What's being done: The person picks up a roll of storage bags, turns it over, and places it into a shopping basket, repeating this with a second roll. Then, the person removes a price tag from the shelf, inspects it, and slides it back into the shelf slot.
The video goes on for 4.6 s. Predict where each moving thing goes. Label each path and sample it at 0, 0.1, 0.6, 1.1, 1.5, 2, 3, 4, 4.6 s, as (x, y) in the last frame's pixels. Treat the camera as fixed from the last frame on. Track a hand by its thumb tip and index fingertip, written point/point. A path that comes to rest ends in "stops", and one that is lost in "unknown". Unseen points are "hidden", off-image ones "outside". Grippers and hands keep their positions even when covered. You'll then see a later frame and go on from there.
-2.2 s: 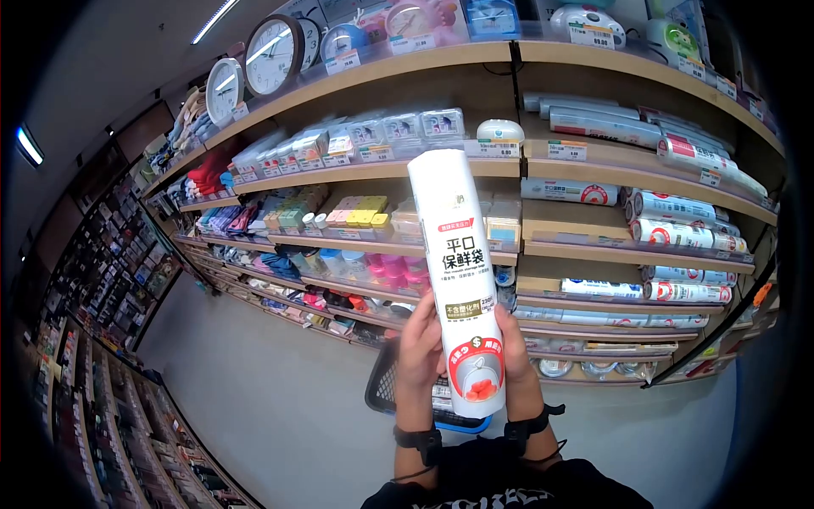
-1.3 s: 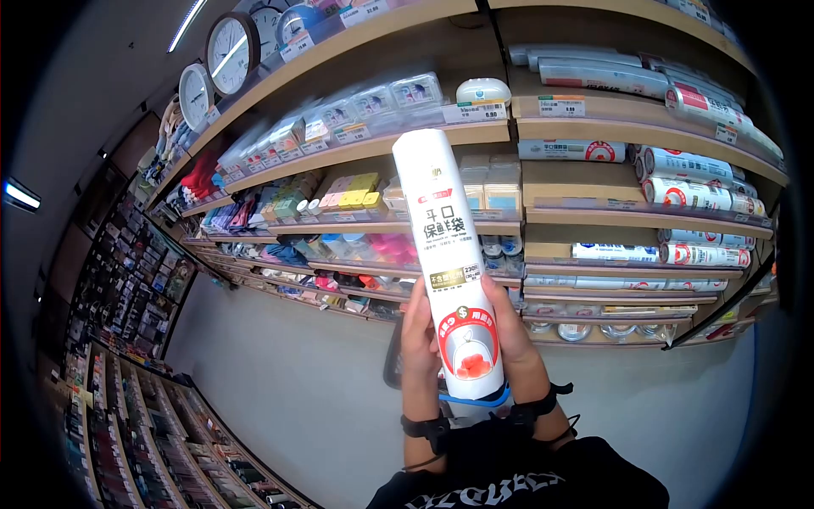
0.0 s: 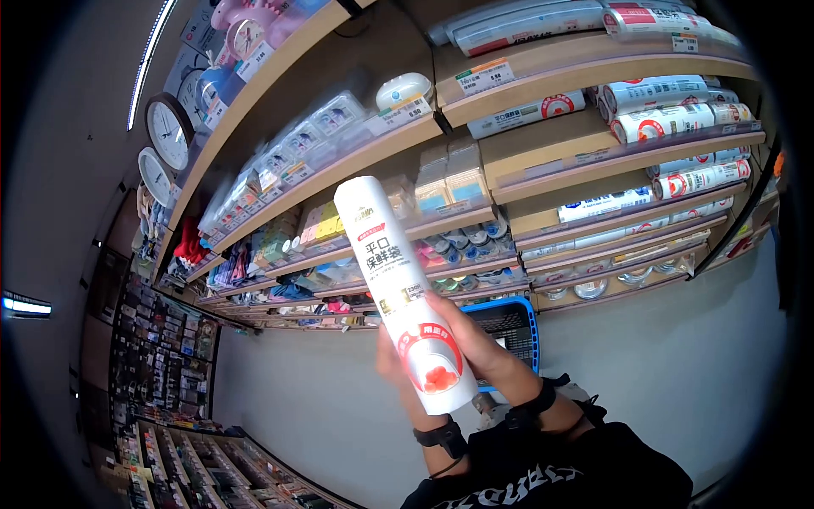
white roll of storage bags with red label: (403, 296) (400, 301) (409, 335) (470, 382) (466, 369) (479, 364) stops
left hand: (385, 329)/(407, 300) (386, 331)/(408, 303) (391, 338)/(409, 324) (450, 370)/(458, 370) (453, 358)/(461, 361) (470, 352)/(474, 355) (472, 360)/(479, 359) (478, 356)/(483, 353) (415, 415)/(418, 412)
right hand: (431, 295)/(401, 312) (429, 293)/(399, 319) (425, 312)/(412, 328) (479, 358)/(484, 368) (477, 350)/(483, 356) (497, 346)/(501, 352) (494, 337)/(494, 340) (525, 296)/(523, 299) (539, 306)/(536, 303)

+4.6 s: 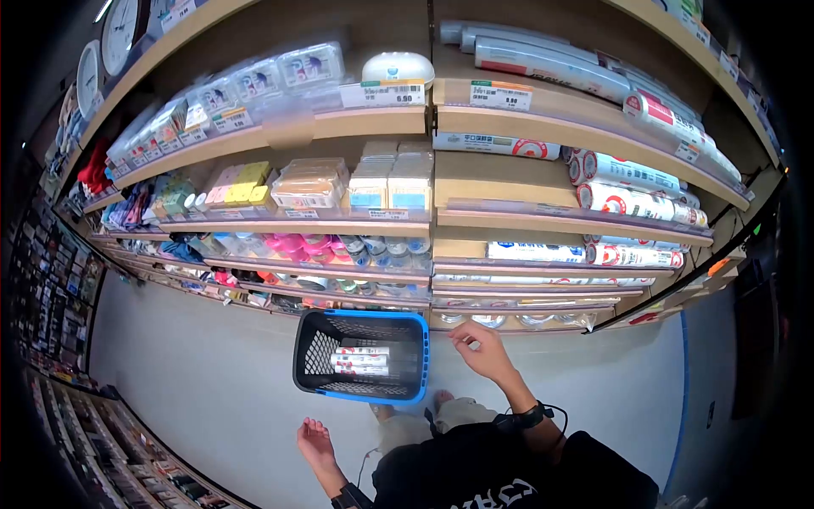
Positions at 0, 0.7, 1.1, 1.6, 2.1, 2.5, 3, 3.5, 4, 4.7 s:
white roll of storage bags with red label: (496, 145) (496, 145) (496, 145) (502, 152) (508, 159) (514, 202) (503, 276) (315, 347) (318, 387) (272, 387)
left hand: (302, 423)/(306, 421) (349, 327)/(356, 324) (438, 172)/(437, 170) (443, 138)/(437, 131) (422, 150)/(414, 134) (436, 208)/(413, 182) (336, 325)/(298, 237) (163, 372)/(184, 331) (183, 407)/(210, 391) (169, 441)/(174, 385)
right hand: (460, 341)/(457, 337) (542, 263)/(541, 259) (550, 157)/(561, 149) (558, 134)/(558, 126) (581, 163)/(586, 150) (600, 235)/(610, 213) (653, 317)/(651, 269) (423, 454)/(475, 335) (345, 489)/(352, 412) (329, 479)/(331, 410)

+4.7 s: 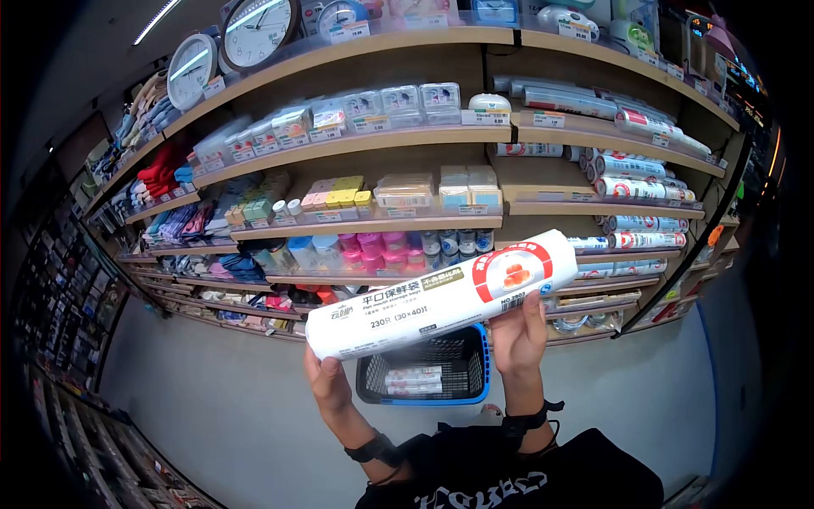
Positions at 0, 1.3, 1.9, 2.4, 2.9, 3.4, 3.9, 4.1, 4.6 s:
white roll of storage bags with red label: (441, 295) (457, 299) (475, 308) (414, 340) (390, 346) (376, 351) (382, 349) (393, 343) (370, 341)
left hand: (329, 362)/(323, 318) (330, 335)/(363, 304) (343, 325)/(368, 305) (275, 375)/(303, 336) (280, 358)/(291, 345) (274, 369)/(284, 355) (280, 365)/(290, 349) (288, 356)/(301, 343) (282, 359)/(290, 345)
right hand: (540, 290)/(518, 261) (558, 291)/(536, 260) (568, 324)/(554, 278) (522, 343)/(505, 280) (546, 317)/(493, 277) (523, 323)/(480, 283) (530, 325)/(491, 285) (547, 315)/(506, 278) (513, 342)/(483, 266)

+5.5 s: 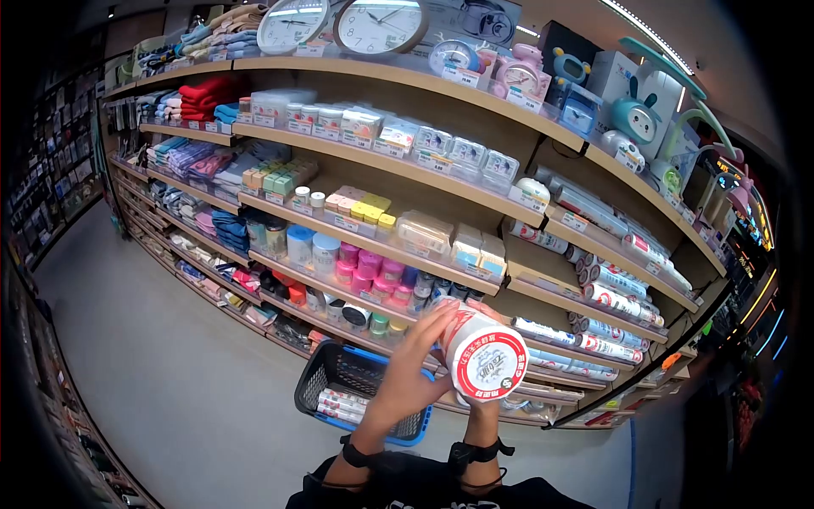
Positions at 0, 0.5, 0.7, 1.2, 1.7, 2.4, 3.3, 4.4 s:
white roll of storage bags with red label: (478, 349) (472, 362) (485, 368) (489, 369) (467, 364) (486, 358) (476, 343) (461, 349)
left hand: (461, 375)/(454, 312) (461, 373)/(452, 323) (468, 375)/(462, 326) (469, 375)/(460, 326) (453, 370)/(435, 323) (471, 367)/(457, 318) (448, 362)/(440, 315) (344, 367)/(339, 305)
right hand: (443, 350)/(476, 308) (444, 363)/(475, 316) (453, 366)/(484, 319) (453, 373)/(488, 320) (433, 375)/(469, 315) (451, 368)/(488, 314) (457, 382)/(525, 323) (557, 385)/(564, 321)

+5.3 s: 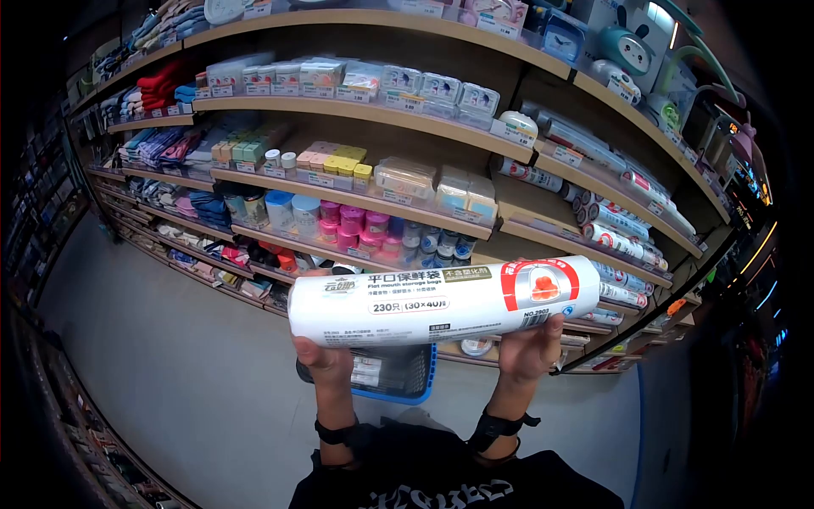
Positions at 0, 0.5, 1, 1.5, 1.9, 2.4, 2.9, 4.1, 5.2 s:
white roll of storage bags with red label: (444, 302) (453, 283) (402, 264) (380, 359) (371, 367) (354, 355) (357, 362) stops
left hand: (291, 347)/(318, 274) (304, 304)/(332, 263) (304, 275)/(319, 264) (330, 366)/(336, 374) (336, 359)/(336, 372) (329, 346)/(329, 352) (345, 361)/(347, 366) (445, 269)/(442, 267) (571, 228)/(572, 224)
right hand: (562, 320)/(548, 275) (555, 295)/(542, 264) (490, 250)/(473, 245) (417, 335)/(412, 344) (404, 351)/(402, 362) (380, 349)/(380, 361) (384, 354)/(383, 359) (560, 246)/(564, 244) (577, 230)/(577, 230)

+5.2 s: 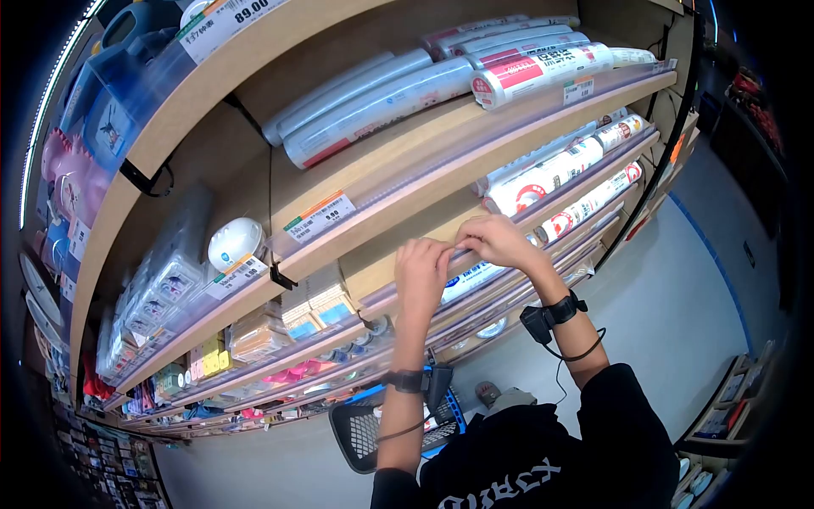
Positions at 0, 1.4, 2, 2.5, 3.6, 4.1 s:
white, orange and green 9.90 price tag: hidden hidden hidden (454, 253) (407, 416) (413, 425)
left hand: (450, 254)/(447, 249) (452, 252)/(448, 250) (451, 254)/(447, 252) (442, 255)/(434, 245) (358, 428)/(369, 425) (366, 442)/(372, 434)
right hand: (464, 244)/(465, 241) (463, 244)/(465, 238) (464, 243)/(467, 239) (461, 242)/(467, 235) (428, 370)/(438, 380) (490, 389)/(457, 400)

